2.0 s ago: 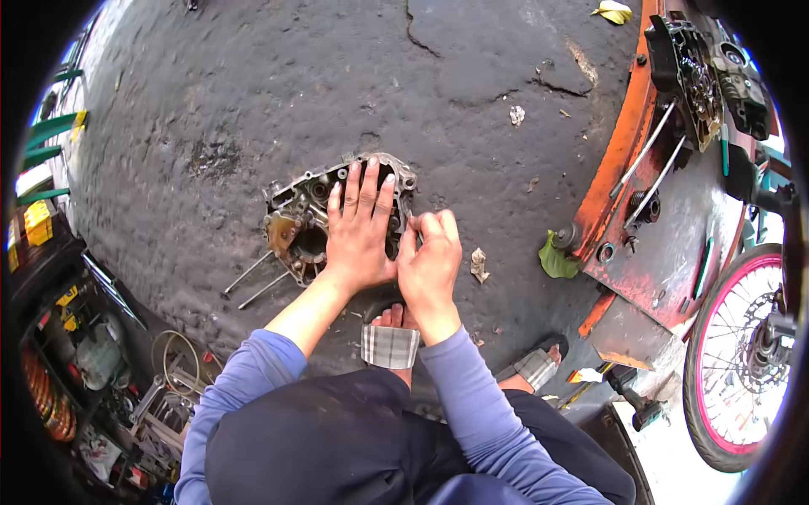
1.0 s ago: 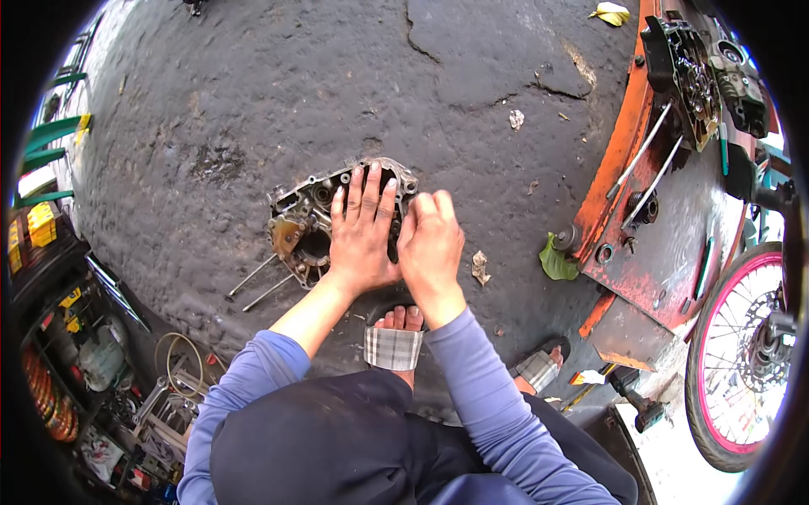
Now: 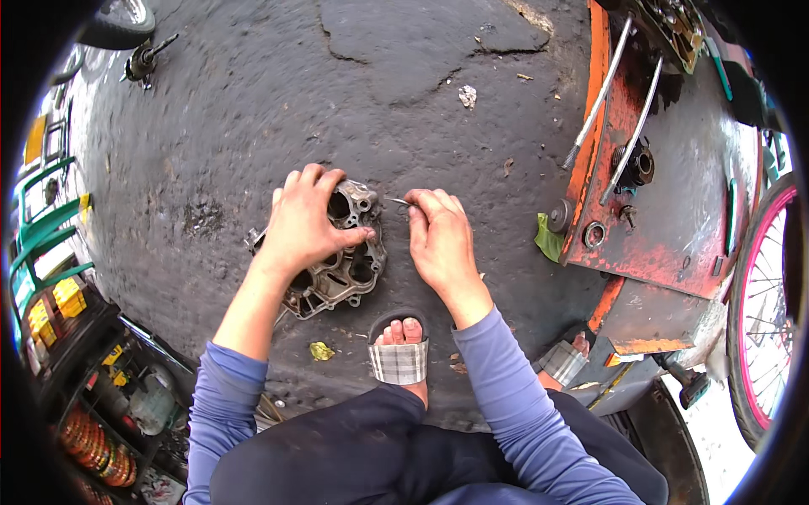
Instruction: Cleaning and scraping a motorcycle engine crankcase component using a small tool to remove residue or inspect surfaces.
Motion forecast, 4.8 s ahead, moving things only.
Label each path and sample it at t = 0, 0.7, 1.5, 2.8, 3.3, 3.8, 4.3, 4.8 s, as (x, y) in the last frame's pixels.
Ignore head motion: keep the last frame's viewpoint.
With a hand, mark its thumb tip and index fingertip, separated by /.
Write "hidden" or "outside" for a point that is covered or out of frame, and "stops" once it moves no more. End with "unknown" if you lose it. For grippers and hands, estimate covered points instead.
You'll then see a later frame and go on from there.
silver engine crankcase half: (326, 252) (343, 299) (335, 290) (341, 294) (342, 290) (341, 282) stops
thin metal scraping tool: (399, 201) (395, 273) hidden hidden hidden (388, 255) (389, 257) (370, 251)
left hand: (362, 229)/(334, 165) (381, 314)/(350, 277) (378, 306)/(340, 266) (383, 307)/(349, 268) (380, 302)/(347, 264) (379, 297)/(347, 255) (377, 293)/(346, 248) (381, 293)/(353, 251)
right hand: (409, 207)/(413, 204) (398, 276)/(415, 275) (388, 255)/(416, 260) (383, 252)/(422, 252) (387, 262)/(425, 260) (400, 257)/(412, 253) (397, 267)/(409, 259) (387, 267)/(393, 262)

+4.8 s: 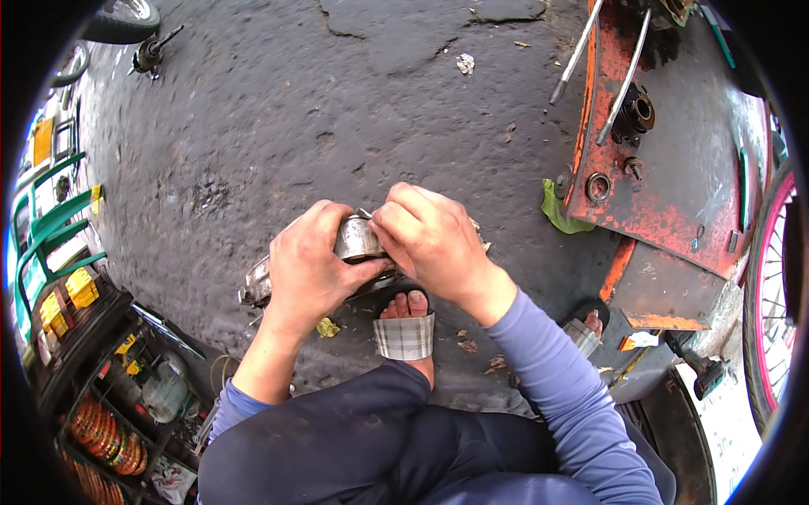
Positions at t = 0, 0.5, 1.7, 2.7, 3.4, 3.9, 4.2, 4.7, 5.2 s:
silver engine crankcase half: (341, 249) (341, 249) (343, 252) (342, 248) (342, 247) (345, 251) (347, 249) (349, 253) (294, 289)
thin metal scraping tool: (367, 215) (378, 217) (395, 224) (382, 223) (378, 228) (390, 225) (397, 224) (397, 219) (420, 243)
left hand: (380, 261)/(351, 218) (377, 257)/(349, 217) (385, 262)/(354, 221) (379, 259)/(351, 218) (375, 257)/(349, 217) (381, 259)/(353, 219) (379, 258)/(351, 217) (382, 264)/(350, 222) (328, 328)/(254, 259)
right hand: (385, 232)/(390, 225) (386, 245)/(390, 237) (403, 235)/(416, 232) (389, 240)/(402, 238) (389, 244)/(399, 242) (395, 244)/(404, 240) (402, 238)/(411, 237) (386, 223)/(395, 223) (434, 249)/(431, 238)

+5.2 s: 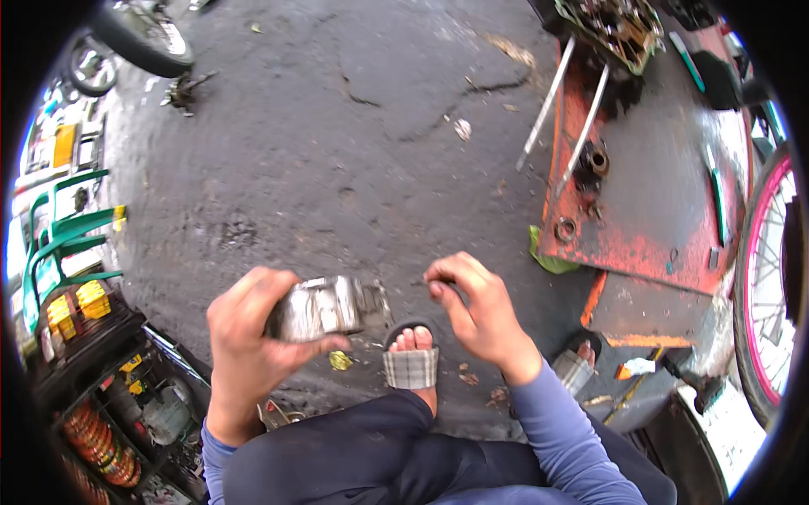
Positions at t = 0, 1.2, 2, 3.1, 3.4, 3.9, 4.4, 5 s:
silver engine crankcase half: (326, 311) (307, 380) (269, 387) (332, 364) (323, 401) (410, 416) (391, 449) (366, 451)
thin metal scraping tool: (425, 282) (323, 386) (310, 441) hidden hidden hidden (353, 494) (367, 484)
left hand: (351, 343)/(297, 285) (342, 405)/(277, 371) (308, 446)/(206, 338) (416, 444)/(277, 304) (422, 454)/(297, 343) (491, 463)/(384, 362) (459, 478)/(357, 421) (445, 494)/(336, 410)
right hand: (435, 287)/(433, 277) (380, 426)/(340, 406) (346, 446)/(338, 453) (337, 360)/(391, 381) (364, 449)/(437, 423) (440, 487)/(562, 476) (385, 496)/outside (396, 488)/outside

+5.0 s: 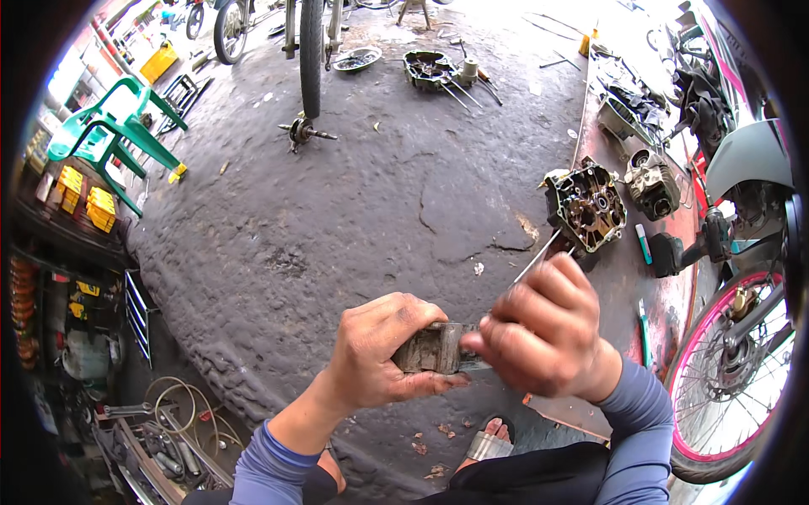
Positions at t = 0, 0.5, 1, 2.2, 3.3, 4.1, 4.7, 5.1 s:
silver engine crankcase half: (442, 348) (445, 348) (435, 352) (399, 356) (403, 357) (409, 351) (402, 343) (392, 345)
left hand: (469, 388)/(440, 323) (469, 384)/(443, 320) (472, 386)/(420, 330) (439, 374)/(381, 338) (446, 378)/(386, 340) (446, 373)/(389, 335) (435, 378)/(373, 335) (419, 386)/(361, 337)
right hand: (470, 342)/(506, 337) (471, 371)/(503, 362) (467, 340)/(490, 333) (429, 343)/(440, 329) (438, 358)/(445, 340) (435, 352)/(456, 343) (417, 352)/(434, 338) (401, 360)/(417, 347)

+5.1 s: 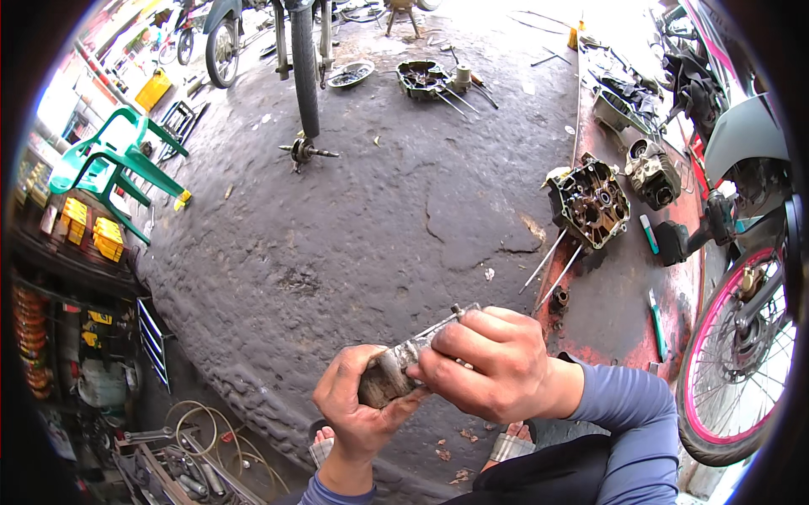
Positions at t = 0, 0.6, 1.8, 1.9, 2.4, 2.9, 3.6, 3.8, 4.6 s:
silver engine crankcase half: (411, 360) (414, 355) (409, 341) (402, 337) (355, 356) (320, 362) (329, 367) (331, 367) (338, 363)
thin metal scraping tool: hidden hidden hidden hidden (422, 339) (409, 366) (395, 361) (408, 364) (374, 396)
left hand: (439, 397)/(380, 354) (438, 391)/(386, 355) (419, 375)/(366, 342) (404, 368)/(358, 336) (336, 397)/(317, 347) (302, 396)/(289, 354) (307, 409)/(298, 362) unknown
right hand: (421, 373)/(435, 360) (432, 381)/(442, 367) (418, 360)/(425, 348) (433, 355)/(433, 338) (448, 344)/(434, 327) (394, 369)/(396, 361) (381, 353)/(387, 354) (400, 356)/(396, 358) (364, 383)/(360, 386)

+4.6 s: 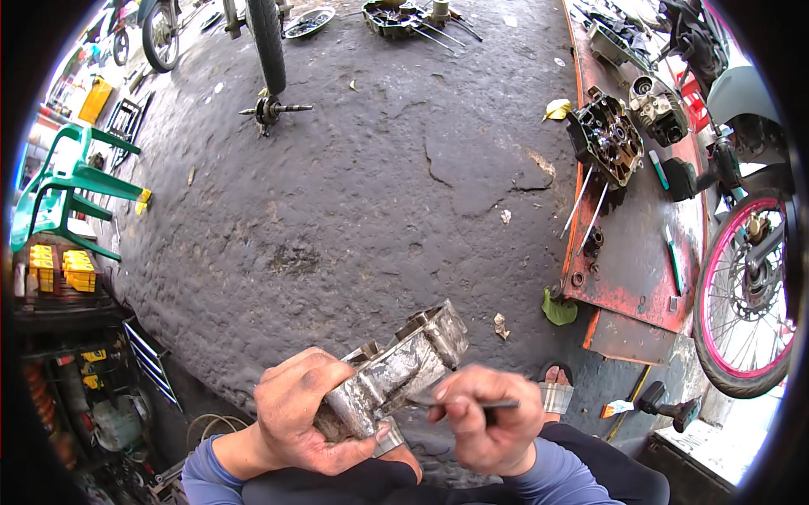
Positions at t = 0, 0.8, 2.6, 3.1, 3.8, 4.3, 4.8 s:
silver engine crankcase half: (397, 369) (396, 362) (374, 366) (377, 367) (372, 360) (366, 346) (312, 363)
thin metal scraping tool: (465, 404) (486, 366) (426, 396) (419, 405) (416, 394) (400, 359) (358, 413)
left hand: (380, 426)/(355, 374) (384, 411)/(357, 362) (372, 417)/(337, 365) (375, 419)/(337, 367) (363, 407)/(333, 362) (366, 390)/(338, 356) (307, 410)/(275, 364)
right hand: (450, 392)/(442, 395) (468, 355)/(463, 357) (398, 388)/(389, 390) (381, 410)/(385, 399) (381, 394)/(382, 389) (379, 361)/(366, 358) (339, 414)/(322, 402)

